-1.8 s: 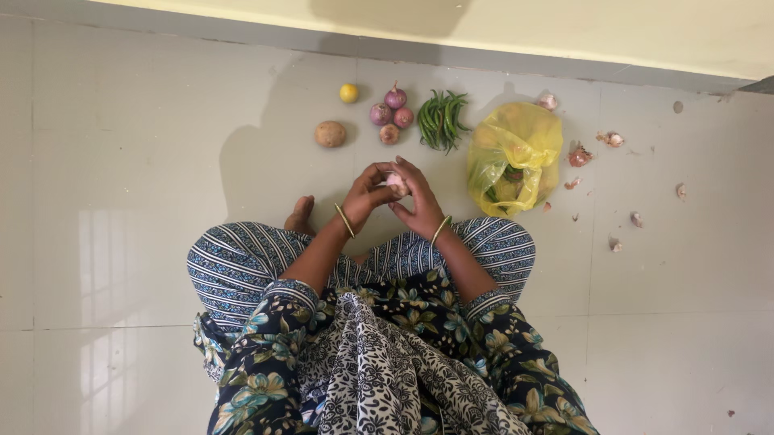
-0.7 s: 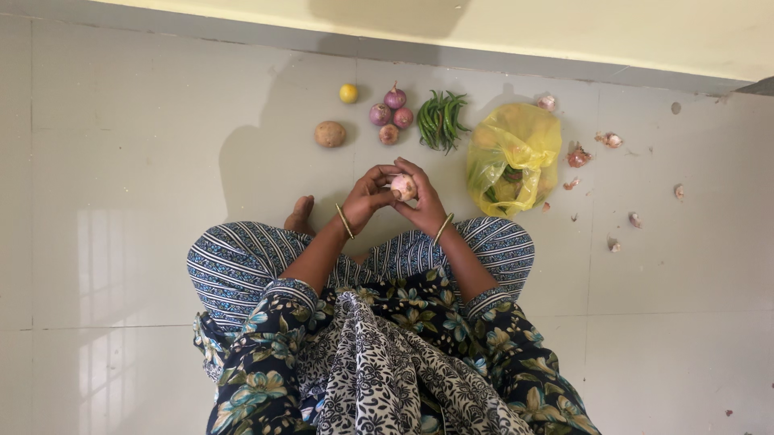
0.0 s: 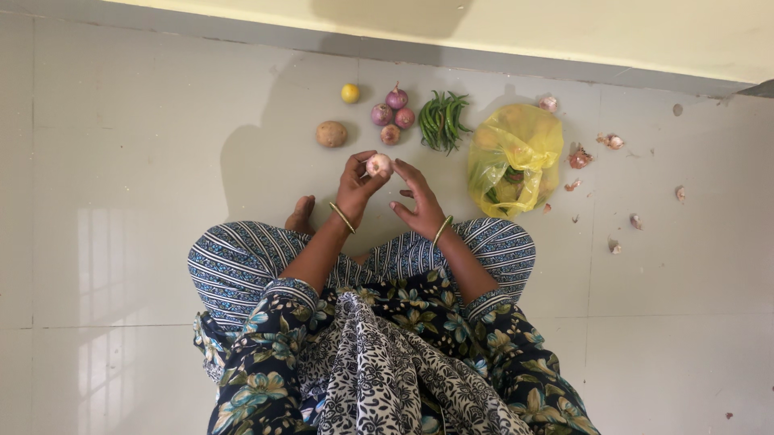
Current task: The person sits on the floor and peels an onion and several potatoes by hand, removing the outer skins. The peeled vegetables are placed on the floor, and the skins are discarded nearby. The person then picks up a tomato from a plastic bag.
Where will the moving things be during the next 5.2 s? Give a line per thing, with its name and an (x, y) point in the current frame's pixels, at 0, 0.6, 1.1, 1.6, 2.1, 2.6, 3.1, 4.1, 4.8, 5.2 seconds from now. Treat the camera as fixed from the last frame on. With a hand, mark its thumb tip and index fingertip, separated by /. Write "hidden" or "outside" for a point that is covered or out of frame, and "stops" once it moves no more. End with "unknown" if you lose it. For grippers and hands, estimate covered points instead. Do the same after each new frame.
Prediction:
pale pink peeled onion: (379, 167) (394, 177) (381, 171) (398, 178) (379, 165) (403, 184) (395, 174) (413, 160) (402, 119) (398, 116)
left hand: (384, 174)/(375, 154) (398, 187)/(391, 165) (389, 177)/(378, 163) (399, 186)/(394, 166) (385, 170)/(372, 159) (402, 192)/(400, 176) (391, 177)/(391, 167) (389, 178)/(377, 156) (397, 184)/(392, 163) (396, 185)/(393, 166)
right hand: (393, 206)/(395, 163) (394, 205)/(402, 163) (393, 206)/(394, 165) (396, 202)/(403, 164) (394, 204)/(396, 163) (401, 206)/(400, 165) (396, 203)/(403, 166) (404, 172)/(420, 143) (406, 130)/(406, 103) (408, 134)/(406, 108)

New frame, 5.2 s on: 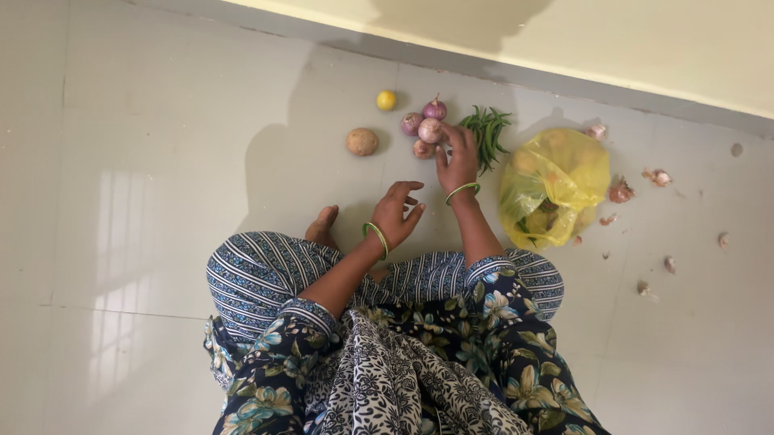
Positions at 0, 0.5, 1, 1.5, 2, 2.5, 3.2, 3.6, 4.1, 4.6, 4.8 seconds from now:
light tan potato: hidden hidden hidden hidden hidden hidden hidden hidden (476, 209) (431, 207) (424, 200)
yellow plastic bag of vegetables: (554, 187) (554, 187) (557, 191) (558, 190) (560, 190) (565, 186) (562, 186) (565, 188) (573, 205) stops
right hand: (439, 151)/(441, 125) (475, 206)/(477, 189) (546, 204)/(546, 199) (563, 179)/(566, 175) (541, 183)/(543, 184) (565, 154)/(574, 153) (540, 151)/(550, 143) (542, 170)/(552, 158) (472, 222)/(481, 193) (433, 220)/(432, 192) (429, 220)/(430, 192)

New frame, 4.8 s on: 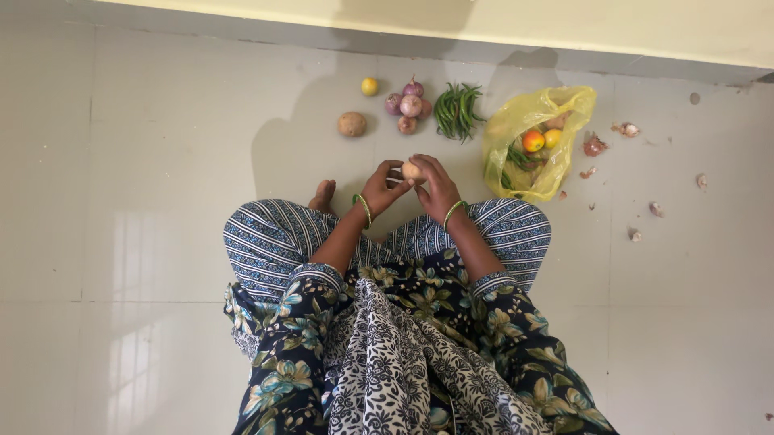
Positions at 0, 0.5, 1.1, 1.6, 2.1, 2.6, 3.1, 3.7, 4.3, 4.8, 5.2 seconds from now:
light tan potato: (411, 172) (412, 175) (427, 171) (439, 158) (429, 158) (427, 159) (426, 161) (427, 163) stops
left hand: (412, 183)/(401, 164) (414, 189)/(403, 157) (417, 165)/(413, 159) (409, 157)/(406, 151) (417, 163)/(416, 147) (417, 166)/(417, 159) (408, 156)/(403, 154) (407, 159)/(410, 153) (411, 164)/(409, 160) (402, 153)/(399, 154) (387, 142)/(386, 143)
right hand: (418, 188)/(414, 159) (408, 194)/(409, 155) (416, 189)/(423, 149) (432, 179)/(435, 140) (426, 177)/(431, 138) (424, 178)/(429, 143) (428, 176)/(427, 144) (436, 171)/(429, 147) (434, 172)/(429, 149) (440, 170)/(430, 149) (449, 164)/(433, 148)

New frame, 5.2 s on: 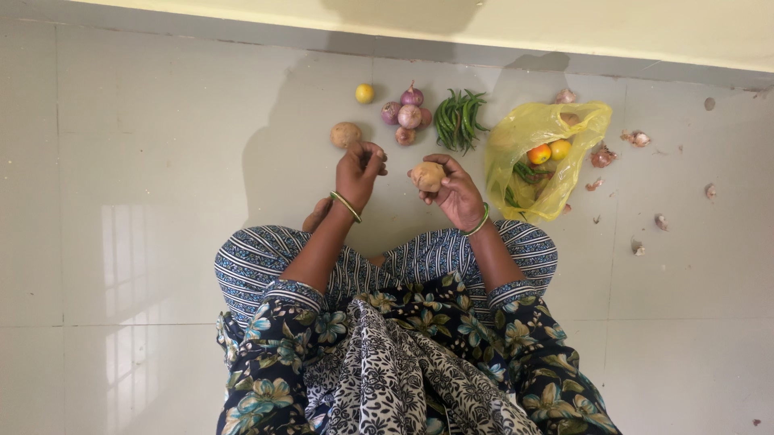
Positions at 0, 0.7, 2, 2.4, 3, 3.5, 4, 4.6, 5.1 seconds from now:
light tan potato: (427, 176) (429, 170) (433, 201) (424, 187) (412, 169) (401, 164) (402, 170) (413, 176) (403, 164)
left hand: (380, 153)/(378, 154) (380, 162)/(384, 159) (430, 216)/(430, 185) (420, 200)/(424, 170) (398, 171)/(413, 151) (387, 163)/(397, 148) (407, 180)/(403, 156) (411, 189)/(407, 163) (400, 174)/(396, 147)
right hand: (444, 177)/(428, 159) (444, 173)/(438, 154) (431, 174)/(413, 173) (437, 177)/(431, 168) (627, 197)/(665, 187) (551, 182)/(560, 159) (418, 211)/(414, 167) (402, 209)/(419, 160) (405, 208)/(418, 158)

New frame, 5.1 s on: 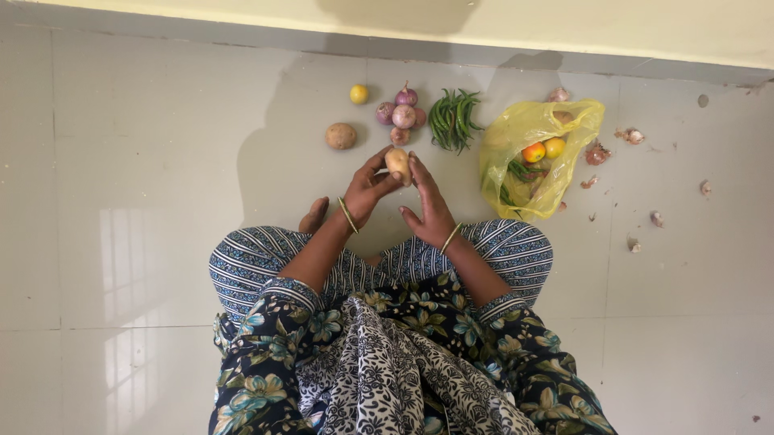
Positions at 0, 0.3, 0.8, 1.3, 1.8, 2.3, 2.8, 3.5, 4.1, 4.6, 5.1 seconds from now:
light tan potato: (399, 166) (413, 182) (399, 167) (405, 183) (397, 168) (405, 176) (409, 173) (411, 186) (394, 166) (389, 161) (415, 180)
left hand: (397, 175)/(392, 149) (408, 197)/(406, 155) (396, 181)/(389, 148) (405, 192)/(403, 162) (397, 175)/(389, 152) (406, 186)/(398, 159) (404, 182)/(403, 157) (414, 199)/(412, 161) (398, 177)/(387, 151) (392, 170)/(380, 149) (410, 193)/(413, 165)

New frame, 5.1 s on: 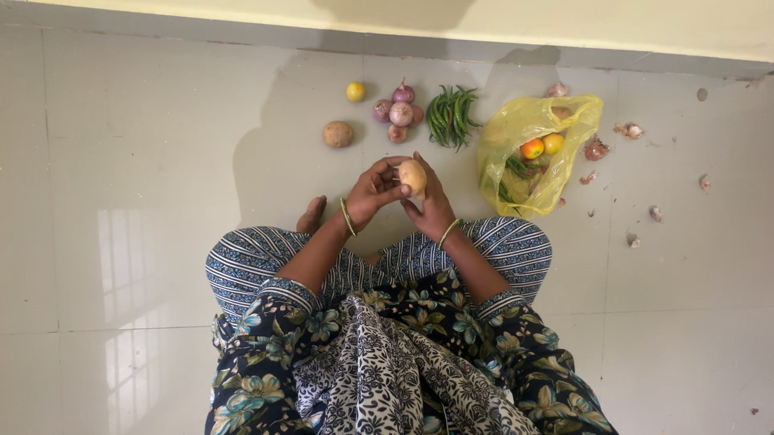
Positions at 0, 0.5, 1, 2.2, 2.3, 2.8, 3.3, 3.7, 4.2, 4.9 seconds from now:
light tan potato: (412, 178) (391, 161) (410, 186) (411, 187) (413, 184) (389, 162) (411, 187) (397, 170) (400, 177) (385, 164)
left hand: (407, 191)/(410, 162) (393, 172)/(387, 141) (405, 199)/(404, 156) (408, 195)/(411, 168) (405, 191)/(405, 161) (382, 166)/(381, 148) (407, 196)/(412, 172) (393, 178)/(393, 155) (398, 187)/(396, 163) (384, 172)/(376, 153)
right hand: (402, 203)/(417, 156) (400, 206)/(410, 158) (398, 207)/(411, 157) (397, 209)/(412, 157) (396, 210)/(413, 157) (397, 214)/(405, 158) (398, 210)/(414, 155) (396, 212)/(411, 156) (397, 207)/(406, 157) (400, 209)/(401, 163)

